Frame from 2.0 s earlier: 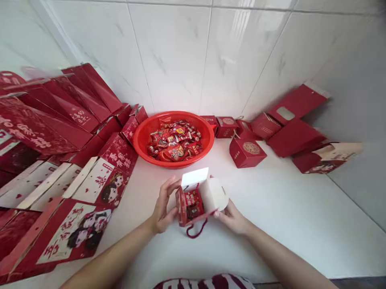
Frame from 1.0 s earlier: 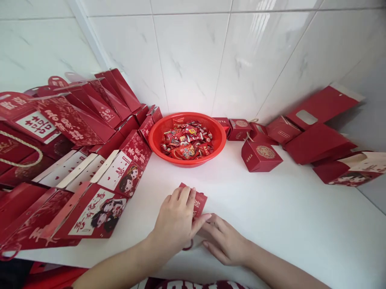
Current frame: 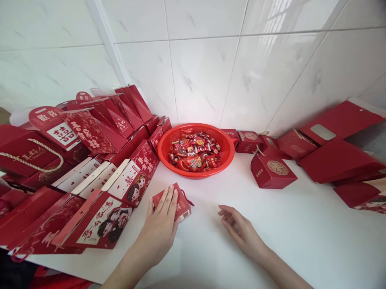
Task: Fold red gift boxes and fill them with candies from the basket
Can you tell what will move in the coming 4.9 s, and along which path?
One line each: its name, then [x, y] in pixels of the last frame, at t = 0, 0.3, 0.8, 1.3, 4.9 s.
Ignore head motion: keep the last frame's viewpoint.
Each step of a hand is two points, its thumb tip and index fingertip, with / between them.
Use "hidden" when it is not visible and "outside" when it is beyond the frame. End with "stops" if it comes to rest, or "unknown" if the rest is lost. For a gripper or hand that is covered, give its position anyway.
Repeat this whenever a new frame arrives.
red double-happiness gift box with cord handle: [174, 205] [166, 197] [166, 198] [162, 186] [80, 161]
red plastic candy basket: [196, 150] [196, 150] [200, 151] [205, 152] [202, 150]
left hand: [177, 216]/[180, 193] [171, 205]/[171, 185] [169, 207]/[170, 184] [166, 190]/[167, 171] unknown
right hand: [228, 222]/[221, 209] [220, 186]/[215, 173] [204, 178]/[214, 176] [206, 179]/[217, 178] [266, 164]/[280, 156]

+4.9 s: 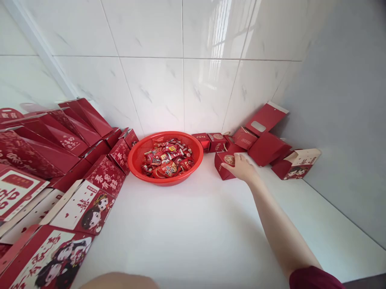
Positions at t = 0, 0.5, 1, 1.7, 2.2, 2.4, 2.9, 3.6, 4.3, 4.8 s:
red gift box with round gold emblem: [228, 165] [226, 167] [194, 203] [173, 228] [165, 224] [171, 223] [184, 218] [184, 213] [192, 215] [193, 216]
right hand: [222, 162]/[232, 153] [234, 170]/[231, 151] [215, 212]/[194, 194] [191, 214]/[182, 219] [191, 215]/[183, 219] [194, 213]/[189, 224] [203, 210]/[198, 222] [193, 224]/[198, 228] [193, 201]/[186, 193] [184, 194]/[186, 202]

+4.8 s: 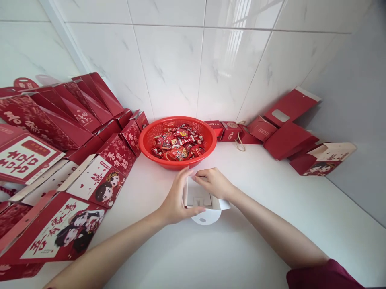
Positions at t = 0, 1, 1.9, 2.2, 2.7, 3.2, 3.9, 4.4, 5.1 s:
red gift box with round gold emblem: [203, 198] [191, 185] [191, 186] [190, 186] [195, 197] [195, 196] [189, 188] [187, 184] [187, 184]
red candy packet with gold lettering: hidden hidden [183, 150] [189, 167] [190, 197] [190, 197] [186, 190] [185, 185] [185, 185]
left hand: [206, 210]/[193, 171] [191, 199]/[180, 168] [190, 199]/[180, 168] [191, 200]/[182, 168] [193, 217]/[191, 176] [193, 217]/[192, 177] [189, 204]/[185, 172] [187, 197]/[181, 168] [187, 197]/[182, 168]
right hand: [194, 176]/[196, 184] [191, 151]/[191, 146] [184, 147]/[185, 150] [186, 164]/[181, 163] [186, 159]/[189, 164] [180, 161]/[181, 165] [187, 163]/[175, 157] [185, 154]/[175, 149] [183, 150]/[180, 149]

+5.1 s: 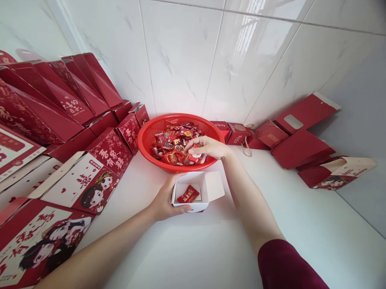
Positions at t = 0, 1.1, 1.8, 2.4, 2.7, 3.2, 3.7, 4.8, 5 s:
red gift box with round gold emblem: [191, 193] [191, 193] [191, 192] [191, 193] [191, 193] [200, 212] [194, 220] [196, 213] [194, 211]
red candy packet with gold lettering: [189, 194] [191, 193] [191, 192] [192, 193] [192, 191] [198, 198] [195, 213] hidden hidden
red candy packet with round emblem: [195, 155] [181, 198] [181, 197] [182, 197] [181, 198] [187, 213] [182, 226] hidden hidden
red and white candy packet: hidden hidden [195, 146] [202, 162] [193, 197] [200, 207] [197, 229] hidden hidden
left hand: [191, 208]/[185, 173] [191, 209]/[186, 174] [191, 210]/[186, 174] [191, 210]/[187, 175] [191, 210]/[187, 174] [196, 248]/[194, 190] [157, 195]/[183, 185] [182, 207]/[184, 191] [180, 206]/[184, 191]
right hand: [189, 153]/[185, 151] [197, 154]/[194, 157] [193, 147]/[191, 143] [200, 155]/[200, 152] [198, 154]/[191, 153] [230, 153]/[228, 151] [218, 243]/[206, 185] [214, 240]/[203, 200] [211, 229]/[202, 204]

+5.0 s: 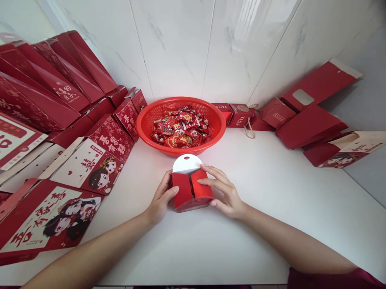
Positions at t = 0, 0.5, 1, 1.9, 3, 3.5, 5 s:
red gift box with round gold emblem: [192, 189] [189, 191] [191, 191] [191, 191] [192, 191] [191, 190] [167, 214]
left hand: [178, 185]/[182, 172] [176, 188]/[183, 176] [177, 189]/[186, 185] [183, 197]/[188, 184] [183, 197]/[187, 185] [183, 197]/[187, 185] [172, 236]/[173, 188]
right hand: [208, 204]/[199, 183] [205, 193]/[200, 168] [206, 194]/[196, 179] [207, 194]/[196, 178] [207, 190]/[196, 179] [206, 191]/[197, 179] [206, 189]/[202, 178]

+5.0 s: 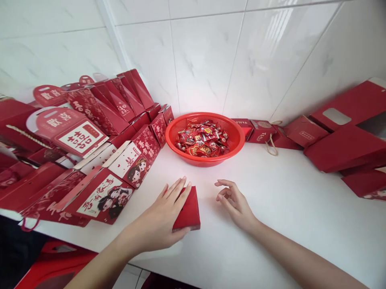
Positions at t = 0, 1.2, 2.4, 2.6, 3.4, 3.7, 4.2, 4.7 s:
red gift box with round gold emblem: [186, 209] [23, 169] [39, 162] [39, 162] hidden hidden hidden hidden
cream and red gift box with cartoon couple: [377, 185] [377, 185] [377, 185] [377, 185] [377, 185] outside outside [230, 189]
left hand: [188, 229]/[193, 188] [17, 149]/[22, 144] unknown
right hand: [221, 194]/[219, 184] [221, 195]/[218, 188] [218, 193]/[215, 188] [221, 189]/[216, 183] outside outside outside [261, 175]/[249, 178]

